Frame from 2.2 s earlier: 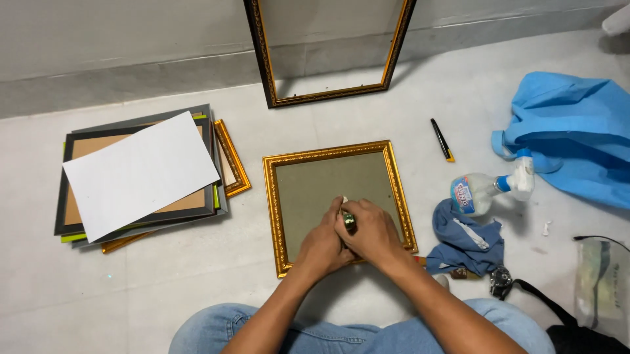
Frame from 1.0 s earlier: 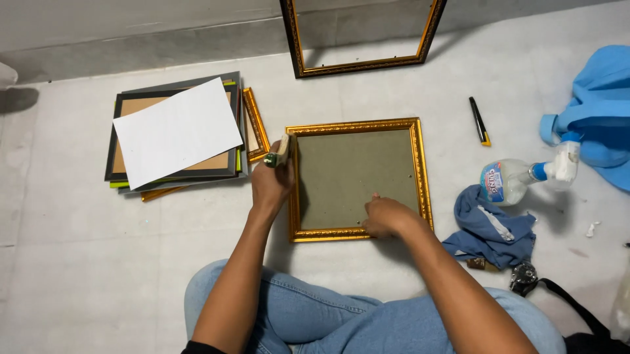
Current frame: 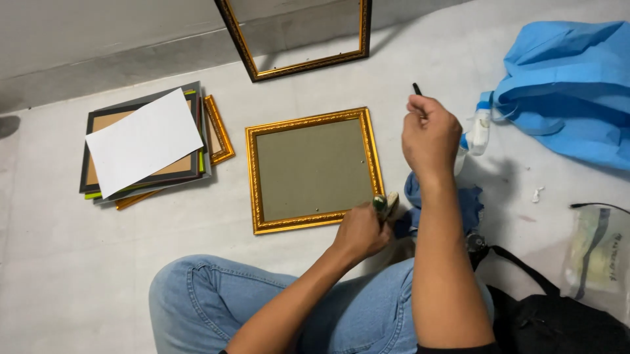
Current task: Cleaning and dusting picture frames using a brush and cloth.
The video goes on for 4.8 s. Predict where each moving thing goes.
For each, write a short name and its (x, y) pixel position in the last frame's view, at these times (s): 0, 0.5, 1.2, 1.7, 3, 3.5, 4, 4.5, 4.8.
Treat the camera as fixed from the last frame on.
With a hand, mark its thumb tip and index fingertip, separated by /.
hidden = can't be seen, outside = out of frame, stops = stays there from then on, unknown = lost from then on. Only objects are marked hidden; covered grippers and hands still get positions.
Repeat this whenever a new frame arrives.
wide paintbrush with green-tipped handle: (387, 206) (373, 90) (364, 197) (294, 184) (329, 159) (230, 183) (306, 128) (384, 132) (394, 137)
left hand: (384, 226)/(378, 211) (365, 115)/(360, 96) (361, 219)/(358, 193) (300, 200)/(292, 181) (258, 182)/(254, 173) (264, 178)/(259, 162) (271, 186)/(257, 167) (271, 184)/(260, 185) (270, 182)/(261, 185)
right hand: (416, 119)/(411, 101) (420, 104)/(415, 92) (409, 122)/(407, 105) (367, 143)/(366, 131) (344, 171)/(348, 160) (272, 196)/(272, 195) (335, 130)/(331, 123) (410, 150)/(395, 140) (410, 164)/(410, 156)

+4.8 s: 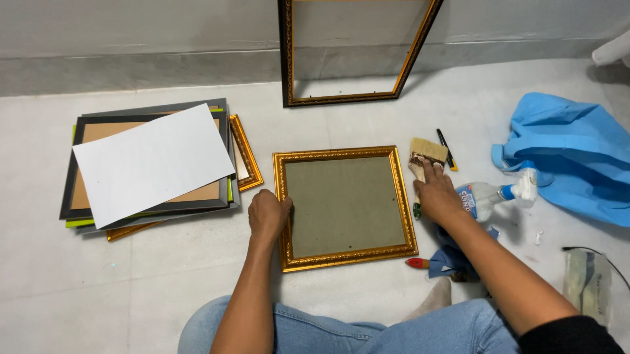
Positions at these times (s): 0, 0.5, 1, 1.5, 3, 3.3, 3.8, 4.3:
gold picture frame with grey back: (344, 206) (343, 203) (340, 196) (354, 186) (341, 203) (341, 203) (338, 203) (336, 204)
wide paintbrush with green-tipped handle: (425, 169) (429, 163) (429, 163) (429, 163) (423, 168) (426, 167) (422, 155) (360, 206)
left hand: (291, 202)/(275, 204) (292, 197)/(278, 212) (294, 180)/(284, 196) (247, 172)/(265, 167) (290, 221)/(272, 223) (292, 223)/(271, 230) (287, 223)/(273, 227) (286, 224)/(274, 227)
right hand: (420, 192)/(416, 184) (391, 204)/(402, 203) (393, 185)/(402, 196) (441, 152)/(434, 163) (412, 197)/(438, 188) (422, 199)/(440, 184) (436, 152)/(432, 152) (364, 200)/(364, 196)

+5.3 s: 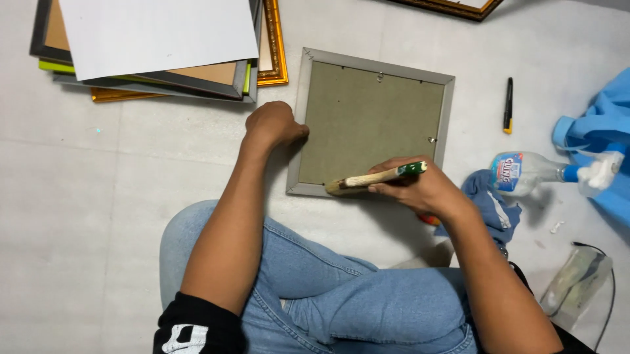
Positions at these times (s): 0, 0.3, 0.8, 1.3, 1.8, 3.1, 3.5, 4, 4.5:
gold picture frame with grey back: (370, 128) (373, 126) (371, 124) (368, 127) (365, 125) (355, 134) (356, 131) (358, 135) (362, 124)
wide paintbrush with green-tipped handle: (369, 179) (444, 177) (461, 159) (464, 117) (457, 131) (337, 48) (474, 84) (327, 62) (315, 185)
left hand: (304, 131)/(284, 127) (305, 129)/(287, 127) (303, 127)/(289, 127) (302, 128)/(286, 124) (300, 125)/(288, 122) (288, 115)/(290, 108) (286, 123)/(290, 116) (285, 112)/(291, 109) (297, 116)/(289, 106)
right hand: (377, 194)/(370, 178) (456, 184)/(454, 180) (466, 162)/(478, 158) (451, 117)/(461, 101) (441, 132)/(452, 117) (326, 45)/(335, 29) (472, 80)/(478, 75) (310, 62)/(316, 45) (295, 185)/(298, 172)

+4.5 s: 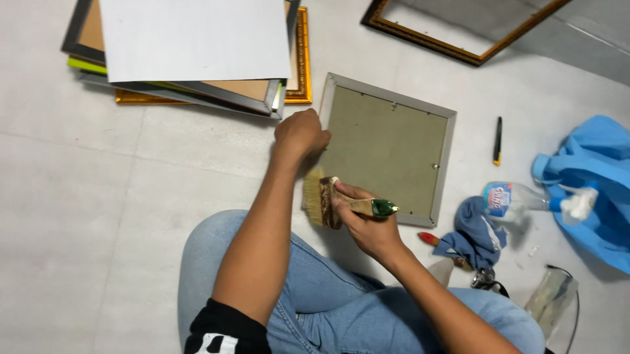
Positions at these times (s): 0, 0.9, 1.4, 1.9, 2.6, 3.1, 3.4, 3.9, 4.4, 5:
wide paintbrush with green-tipped handle: (345, 204) (381, 188) (400, 161) (468, 162) (433, 128) (472, 171) (469, 167) (477, 160) stops
blue-grey cleaning cloth: (472, 234) (472, 234) (472, 234) (472, 234) (472, 234) (472, 234) (472, 234) (504, 230) outside (473, 149)
left hand: (323, 139)/(311, 130) (325, 140)/(308, 124) (319, 136)/(309, 124) (317, 132)/(308, 125) (318, 133)/(306, 125) (322, 136)/(307, 128) (326, 136)/(309, 133) (327, 137)/(308, 133) (341, 123)/(320, 121) (383, 132)/(381, 131)
right hand: (330, 203)/(332, 191) (375, 186)/(379, 176) (387, 155)/(392, 150) (465, 156)/(473, 147) (427, 126)/(433, 116) (471, 157)/(481, 161) (464, 149)/(481, 154) (463, 223)/(475, 219) (566, 221)/(563, 221) (425, 172)/(421, 152)

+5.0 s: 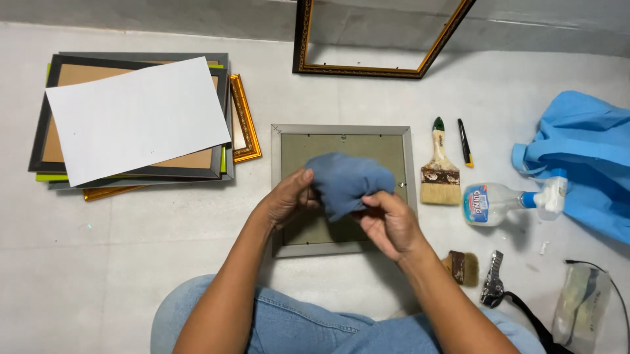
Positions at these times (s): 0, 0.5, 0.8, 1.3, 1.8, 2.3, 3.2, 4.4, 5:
gold picture frame with grey back: (345, 189) (345, 189) (345, 189) (351, 178) (350, 177) (356, 175) (355, 175) (354, 181) (353, 183)
blue-grey cleaning cloth: (348, 183) (351, 204) (380, 183) (334, 195) (274, 261) (289, 276) (369, 260) (378, 158) (396, 169)
left hand: (315, 169)/(326, 163) (339, 185)/(334, 186) (315, 174)/(292, 159) (287, 187)/(274, 177) (287, 198)/(271, 175) (287, 190)/(280, 175) (295, 196)/(277, 173) (295, 198)/(276, 157) (294, 199)/(275, 157)
right hand: (363, 198)/(357, 179) (364, 215)/(347, 178) (376, 196)/(381, 188) (378, 201)/(384, 180) (319, 270)/(304, 243) (345, 265)/(344, 239) (401, 259)/(405, 240) (424, 160)/(434, 149) (433, 168)/(442, 162)

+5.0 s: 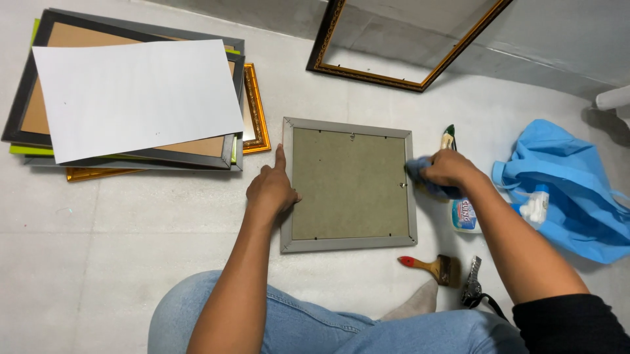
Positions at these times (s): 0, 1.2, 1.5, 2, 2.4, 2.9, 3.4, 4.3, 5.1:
wide paintbrush with green-tipped handle: (448, 146) (448, 146) (448, 146) (448, 146) (448, 146) (448, 146) (448, 146) (447, 163) (445, 229)
blue-grey cleaning cloth: (423, 173) (283, 125) (283, 206) (337, 235) (328, 226) (372, 173) (403, 161) (437, 244) (437, 244)
left hand: (297, 196)/(278, 152) (286, 178)/(280, 154) (280, 167)/(271, 163) (291, 192)/(276, 173) (287, 189)/(280, 174) (285, 189)/(279, 174) (293, 196)/(279, 176) (282, 188)/(268, 171) (281, 185)/(265, 169)
right hand: (422, 176)/(427, 171) (282, 136)/(294, 128) (287, 229)/(295, 215) (339, 236)/(338, 230) (330, 236)/(326, 214) (363, 189)/(369, 167) (396, 171)/(401, 159) (418, 166)/(447, 147) (350, 216)/(353, 195)

